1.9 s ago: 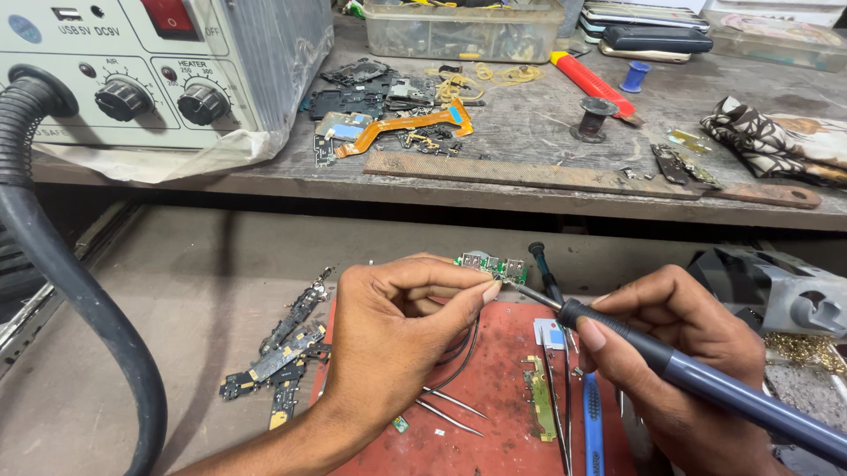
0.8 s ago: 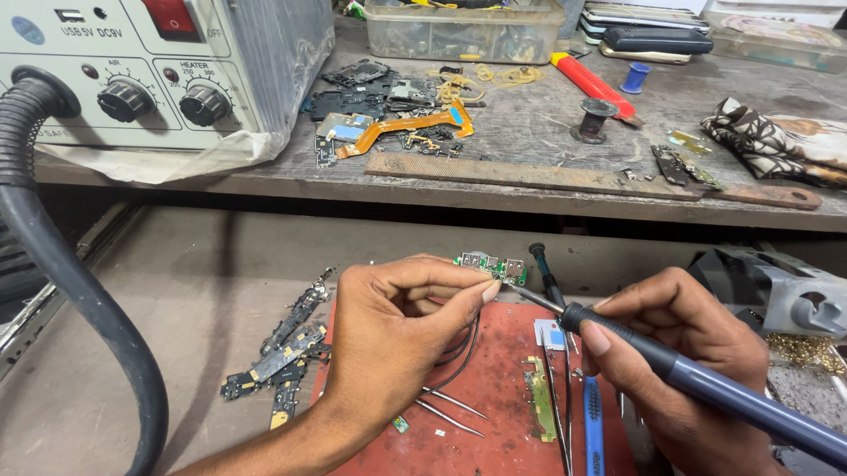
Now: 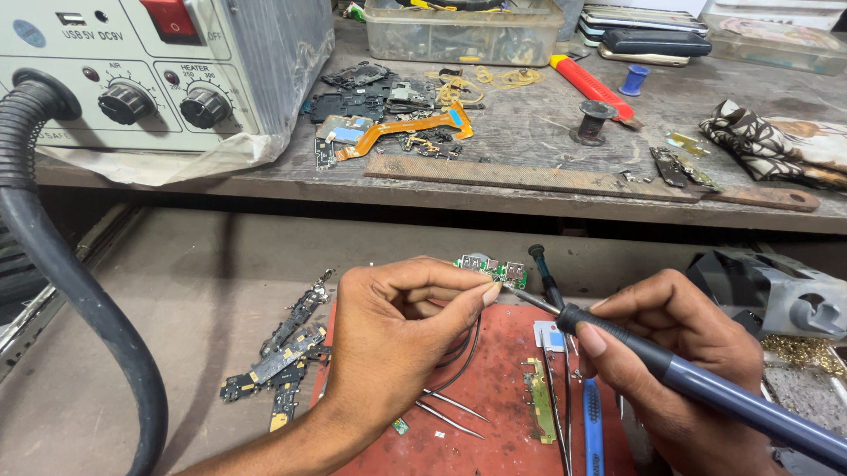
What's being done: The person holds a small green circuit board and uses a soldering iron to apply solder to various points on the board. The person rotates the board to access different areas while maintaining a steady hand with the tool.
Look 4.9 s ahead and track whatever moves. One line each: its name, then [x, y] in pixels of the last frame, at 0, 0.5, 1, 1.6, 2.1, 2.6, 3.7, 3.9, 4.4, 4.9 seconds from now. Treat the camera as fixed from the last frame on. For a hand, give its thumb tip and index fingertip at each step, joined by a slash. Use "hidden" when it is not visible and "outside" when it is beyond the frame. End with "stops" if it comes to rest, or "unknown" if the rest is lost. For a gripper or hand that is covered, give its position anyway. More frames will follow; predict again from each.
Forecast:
small green circuit board: [492, 270] [493, 269] [493, 270] [512, 284] [533, 306] [534, 308] [550, 307] [547, 307] [557, 296] [563, 293]
blue and black soldering iron: [667, 369] [667, 368] [676, 370] [694, 359] [672, 361] [672, 362] [691, 355] [689, 355] [709, 353] [718, 353]
thin black wire: [464, 364] [466, 363] [466, 364] [477, 369] [482, 377] [489, 378] [503, 387] [506, 386] [516, 383] [507, 390]
left hand: [485, 292]/[491, 282] [486, 293]/[492, 282] [488, 291]/[492, 282] [497, 304]/[505, 301] [508, 320]/[519, 317] [510, 323]/[519, 321] [526, 353]/[534, 322] [529, 340]/[533, 332] [527, 345]/[529, 350] [513, 313]/[528, 314]
right hand: [593, 332]/[600, 315] [591, 334]/[599, 315] [599, 332]/[605, 314] [591, 330]/[614, 272] [559, 354]/[586, 269] [563, 349]/[588, 271] [590, 326]/[605, 267] [587, 328]/[603, 269] [599, 318]/[620, 261] [608, 313]/[634, 258]

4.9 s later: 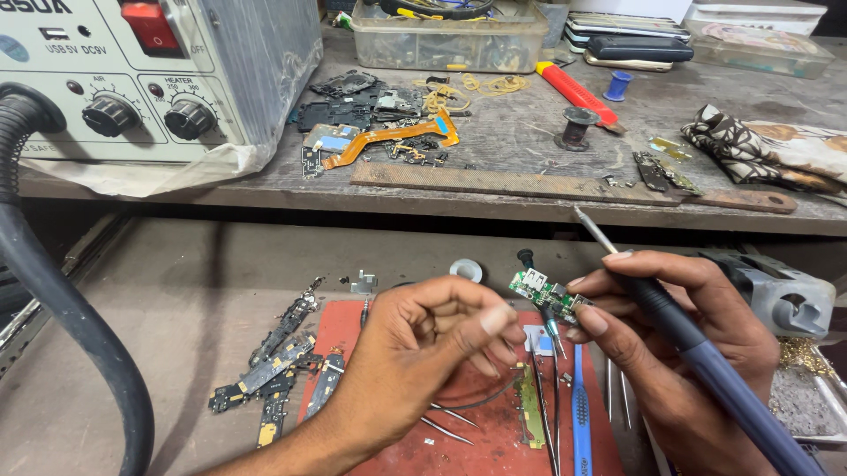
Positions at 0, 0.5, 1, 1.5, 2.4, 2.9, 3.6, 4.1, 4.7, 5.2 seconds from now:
small green circuit board: [548, 295] [545, 298] [536, 304] [528, 305] [525, 315] [539, 317] [532, 323] [541, 331] [534, 340] [531, 341]
blue and black soldering iron: [697, 352] [696, 354] [679, 358] [673, 363] [664, 359] [661, 355] [654, 362] [658, 351] [657, 350] [652, 352]
thin black wire: [494, 393] [505, 387] [507, 388] [504, 392] [501, 389] [504, 391] [474, 414] [465, 403] [456, 390] hidden
left hand: [498, 316]/[514, 317] [506, 343]/[518, 335] [513, 356]/[520, 345] [494, 337]/[497, 328] [500, 343]/[494, 334] [501, 337]/[503, 331] [520, 363]/[523, 348] [512, 353]/[521, 329] [505, 336]/[520, 320] [505, 345]/[519, 321]
right hand: [592, 314]/[616, 259] [593, 317]/[614, 262] [573, 327]/[596, 270] [570, 330]/[595, 274] [568, 329]/[580, 277] [561, 339]/[577, 273] [553, 351]/[571, 287] [563, 333]/[573, 282] [565, 332]/[572, 281] [557, 334]/[565, 281]

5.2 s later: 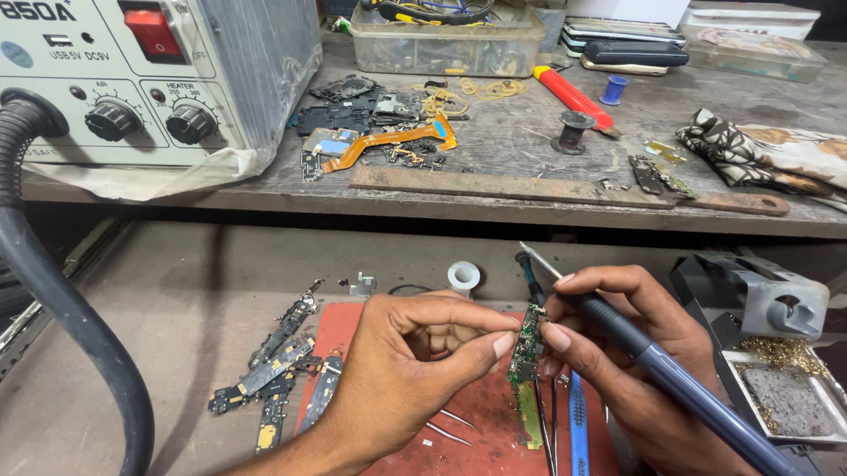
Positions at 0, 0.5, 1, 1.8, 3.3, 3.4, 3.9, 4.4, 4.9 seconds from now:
blue and black soldering iron: [647, 354] [638, 358] [634, 360] [627, 369] [632, 368] [631, 366] [625, 373] stops
left hand: [502, 348]/[516, 324] [504, 352]/[514, 333] [504, 351]/[516, 333] [506, 361]/[516, 347] [510, 358]/[510, 358] [508, 355]/[514, 356] [498, 348]/[508, 345] [511, 359]/[512, 346] [504, 346]/[515, 342]
right hand: [554, 336]/[561, 284] [541, 352]/[553, 293] [544, 351]/[555, 298] [537, 360]/[547, 309] [536, 360]/[547, 308] [535, 358]/[548, 307] [538, 355]/[548, 308] [539, 352]/[546, 308] [542, 348]/[550, 306]

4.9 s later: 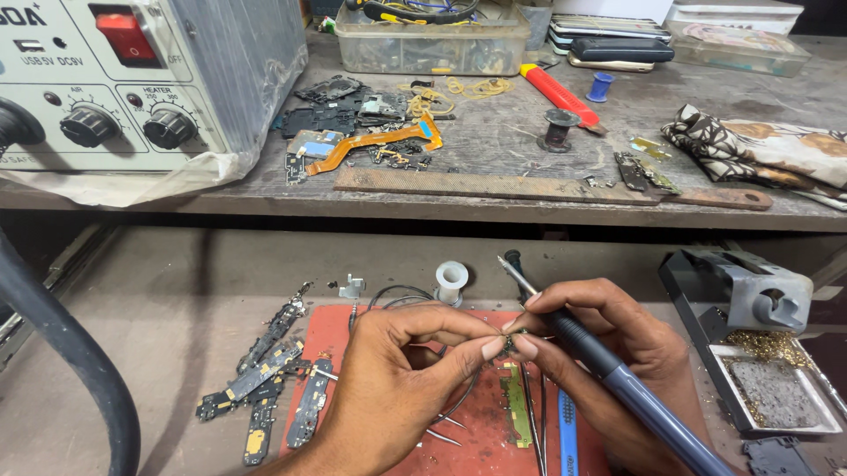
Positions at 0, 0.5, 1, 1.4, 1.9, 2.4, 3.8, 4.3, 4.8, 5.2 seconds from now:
small green circuit board: [512, 344] [508, 341] [499, 347] [499, 348] [504, 342] [505, 345] [489, 328] [498, 339] [490, 330] [479, 316]
blue and black soldering iron: [614, 374] [609, 374] [613, 371] [610, 371] [612, 369] [612, 370] [665, 365] [613, 363] [648, 350] [681, 319]
left hand: [492, 346]/[503, 341] [487, 340]/[502, 334] [490, 337]/[501, 334] [489, 341]/[500, 346] [487, 342]/[501, 336] [481, 345]/[494, 335] [479, 325]/[482, 328] [483, 335]/[491, 329] [478, 327]/[480, 327] [467, 314]/[467, 315]
right hand: [529, 347]/[537, 304] [527, 345]/[532, 303] [526, 340]/[535, 296] [529, 345]/[535, 304] [524, 342]/[529, 299] [529, 345]/[535, 303] [581, 315]/[575, 289] [531, 341]/[535, 289] [575, 315]/[561, 285] [592, 316]/[588, 283]

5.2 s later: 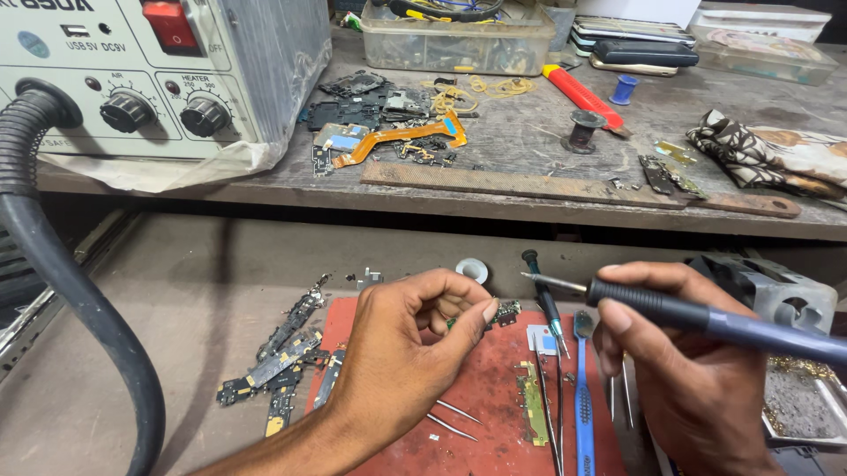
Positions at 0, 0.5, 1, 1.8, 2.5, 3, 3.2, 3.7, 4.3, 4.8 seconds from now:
blue and black soldering iron: [708, 323] [695, 309] [674, 319] [676, 321] [680, 326] stops
right hand: [616, 317]/[612, 284] [623, 308]/[613, 291] [598, 320]/[590, 302] [599, 323]/[595, 305] [603, 325]/[595, 305] stops

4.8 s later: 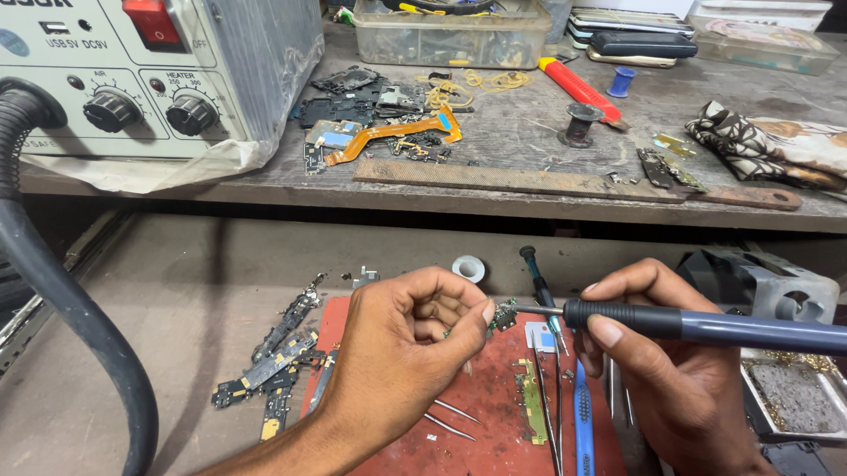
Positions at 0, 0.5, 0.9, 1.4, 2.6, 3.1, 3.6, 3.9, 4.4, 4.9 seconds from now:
blue and black soldering iron: [680, 324] [700, 323] [701, 324] [689, 321] [665, 325] [678, 328] [679, 323] [696, 289] [695, 296] [697, 286]
right hand: [603, 327]/[595, 302] [620, 318]/[610, 294] [618, 320]/[611, 294] [615, 316]/[607, 293] [599, 308]/[570, 270] [604, 310]/[583, 276] [603, 317]/[609, 284] [648, 269]/[625, 262] [613, 301]/[608, 275] [633, 284]/[631, 278]

